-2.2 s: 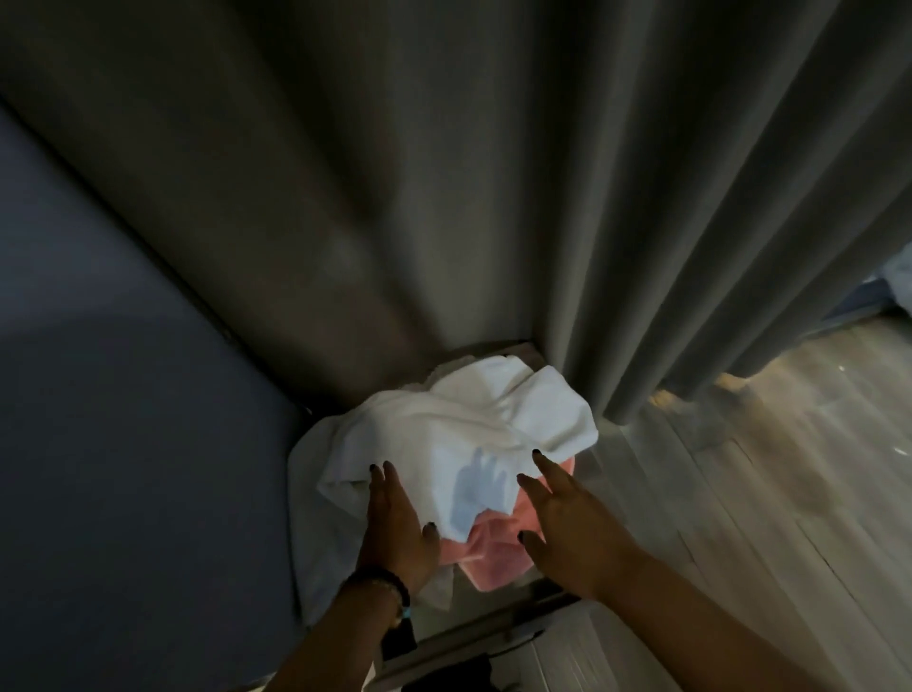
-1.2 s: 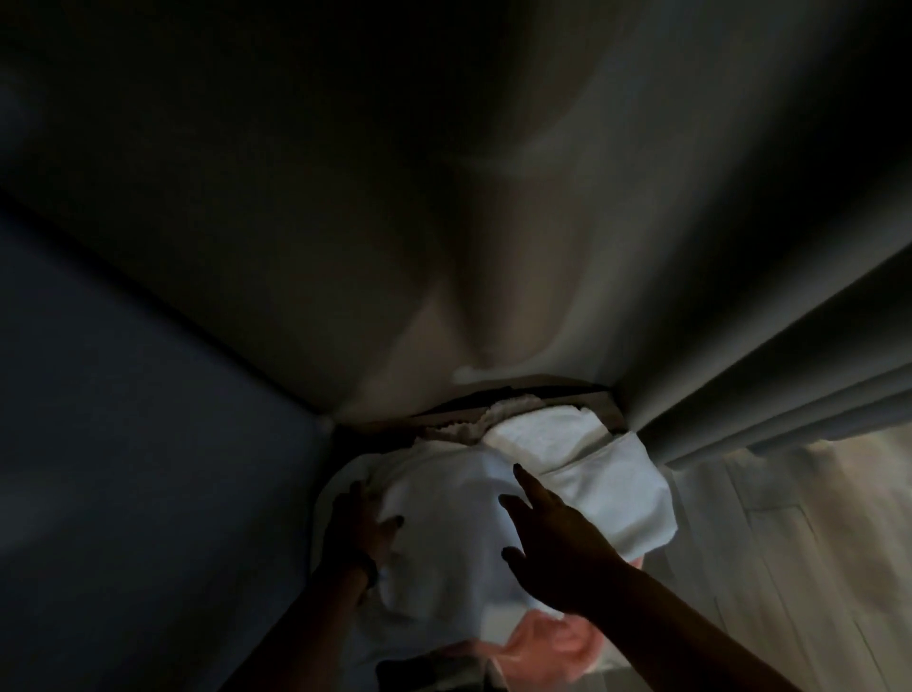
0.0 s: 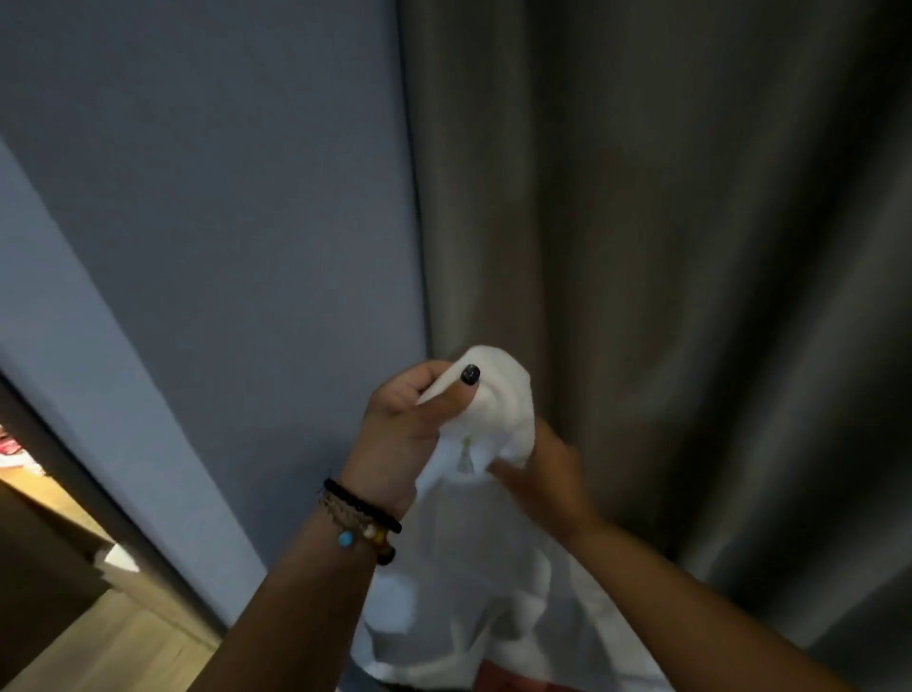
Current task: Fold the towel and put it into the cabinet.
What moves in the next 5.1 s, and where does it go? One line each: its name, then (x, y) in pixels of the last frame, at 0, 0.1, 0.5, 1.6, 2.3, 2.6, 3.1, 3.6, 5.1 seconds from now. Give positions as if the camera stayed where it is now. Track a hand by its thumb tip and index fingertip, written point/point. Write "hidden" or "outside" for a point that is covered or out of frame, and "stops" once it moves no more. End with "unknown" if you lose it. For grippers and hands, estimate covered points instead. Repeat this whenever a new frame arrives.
white towel: (470, 528) (464, 505) (364, 341) (179, 560) outside outside outside outside outside
left hand: (480, 380)/(479, 384) (433, 354)/(441, 347) (410, 403)/(332, 304) (61, 451)/(10, 422) outside outside outside outside outside
right hand: (478, 459)/(490, 424) (477, 412)/(486, 399) (372, 203)/(386, 238) (96, 382)/(173, 405) outside outside outside outside outside

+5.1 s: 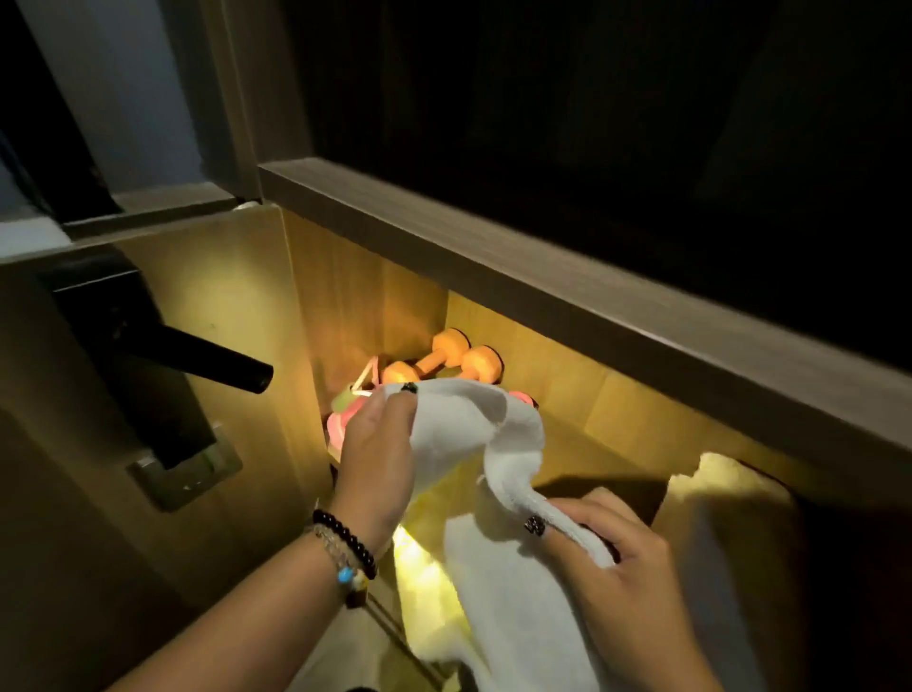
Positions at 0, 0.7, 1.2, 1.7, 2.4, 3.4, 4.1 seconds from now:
white towel: (492, 549) outside outside outside outside outside outside
left hand: (409, 388)/(430, 405) outside/(302, 619) (322, 625)/outside (456, 500)/(453, 539) outside (550, 591)/(574, 488) (433, 555)/(439, 596)
right hand: (520, 535)/(518, 515) outside outside outside (655, 651)/outside (583, 478)/(606, 574) (547, 637)/outside

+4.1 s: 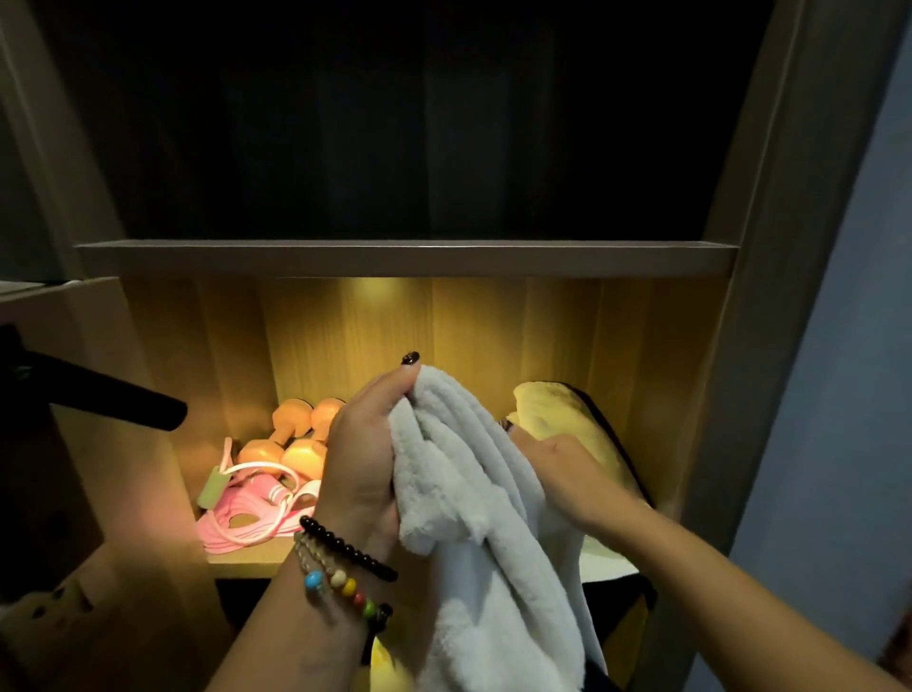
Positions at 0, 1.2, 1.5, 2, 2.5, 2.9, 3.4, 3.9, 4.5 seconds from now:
white towel: (484, 542) (493, 649) (479, 688) outside (508, 669) (532, 641) (524, 685) outside outside
left hand: (425, 363)/(437, 392) (385, 489)/(396, 481) (373, 538)/(357, 522) (511, 551)/(500, 574) (433, 508)/(431, 546) (486, 535)/(457, 473) (454, 534)/(463, 553) (438, 554)/(414, 548) (441, 630)/(436, 592)
right hand: (497, 425)/(534, 477) (495, 494)/(538, 544) (534, 545)/(533, 553) (521, 569)/(523, 540) (655, 590)/(641, 566) (613, 492)/(603, 479) (625, 563)/(598, 536) (646, 615)/(620, 572) (559, 631)/(545, 620)

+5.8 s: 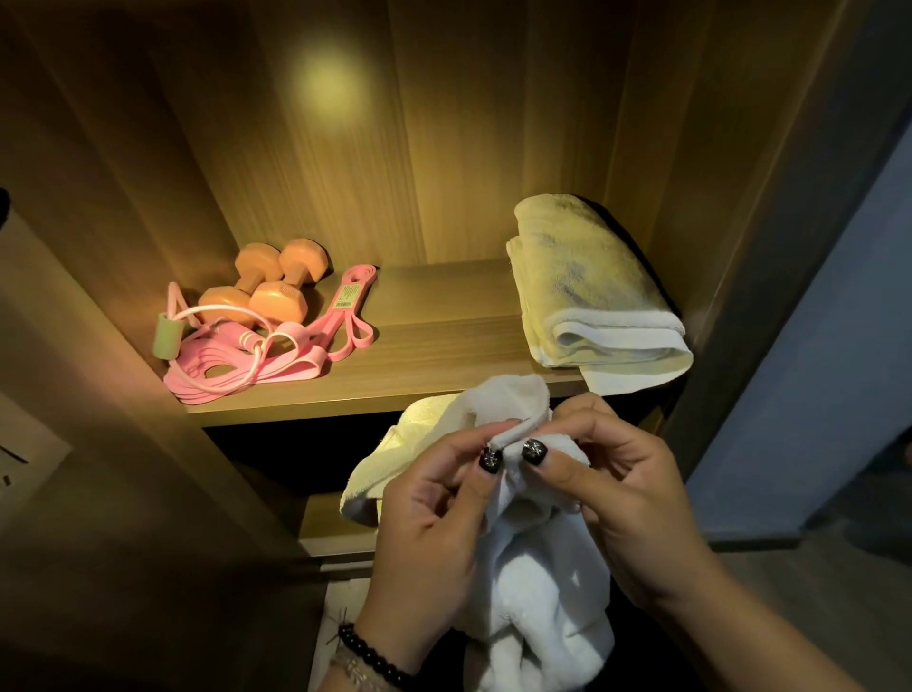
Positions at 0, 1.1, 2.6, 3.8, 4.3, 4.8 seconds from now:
white towel: (520, 535) (521, 369) outside (435, 309) (481, 334) (460, 375)
left hand: (496, 452)/(521, 421) (471, 189)/(455, 115) unknown
right hand: (530, 460)/(520, 448) (527, 223)/(530, 241) unknown

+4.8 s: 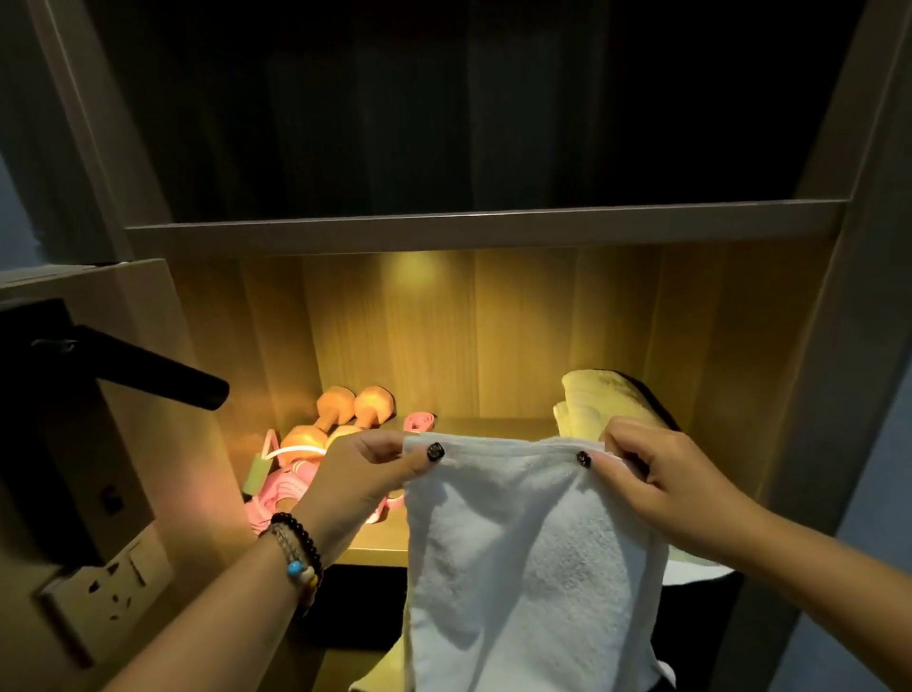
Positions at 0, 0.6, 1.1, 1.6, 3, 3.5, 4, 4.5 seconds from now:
white towel: (527, 564) (517, 598) (514, 575) (510, 600) (527, 536) (511, 620) (493, 607) (509, 644)
left hand: (439, 449)/(442, 448) (439, 432)/(431, 481) (383, 399)/(403, 435) (445, 412)/(416, 418) (447, 374)/(442, 375) (439, 410)/(438, 419) unknown
right hand: (583, 452)/(619, 476) (587, 527)/(633, 551) (642, 467)/(674, 516) (629, 513)/(653, 502) (641, 465)/(658, 422) (703, 641)/(702, 645) (801, 606)/(777, 621) (713, 630)/(738, 634)

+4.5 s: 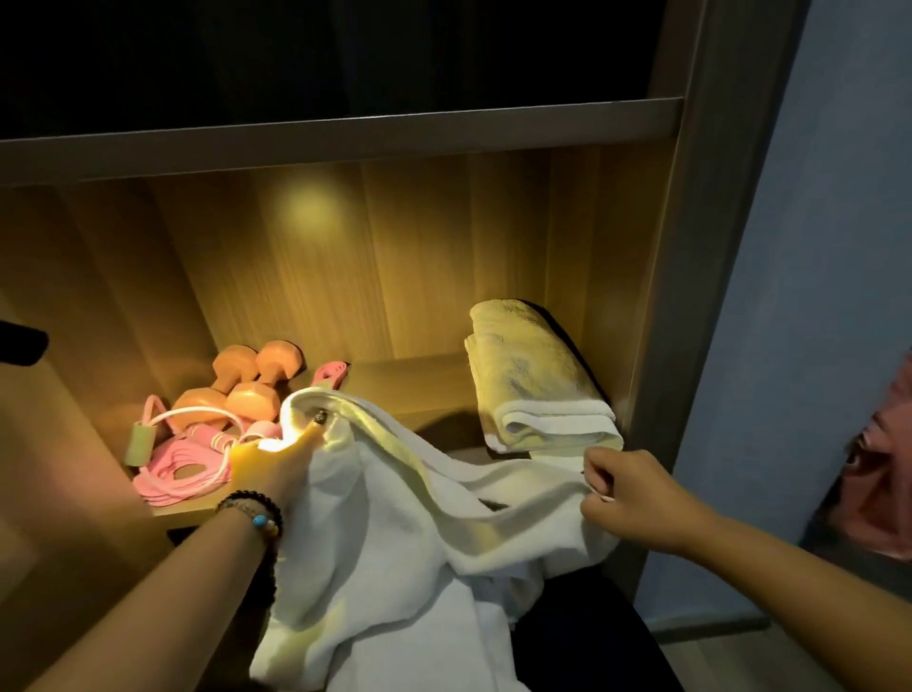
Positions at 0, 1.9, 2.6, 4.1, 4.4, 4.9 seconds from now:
white towel: (413, 549) (455, 552) (485, 480) (506, 566) (507, 573) (459, 505)
left hand: (323, 409)/(309, 444) (458, 457)/(465, 438) (475, 294)/(475, 282) (443, 432)/(478, 443) (468, 477)/(494, 459) (398, 386)/(423, 383)
right hand: (587, 501)/(605, 499) (454, 541)/(458, 514) (599, 400)/(586, 397) (471, 469)/(481, 465) (472, 467)/(492, 463) (460, 564)/(480, 556)

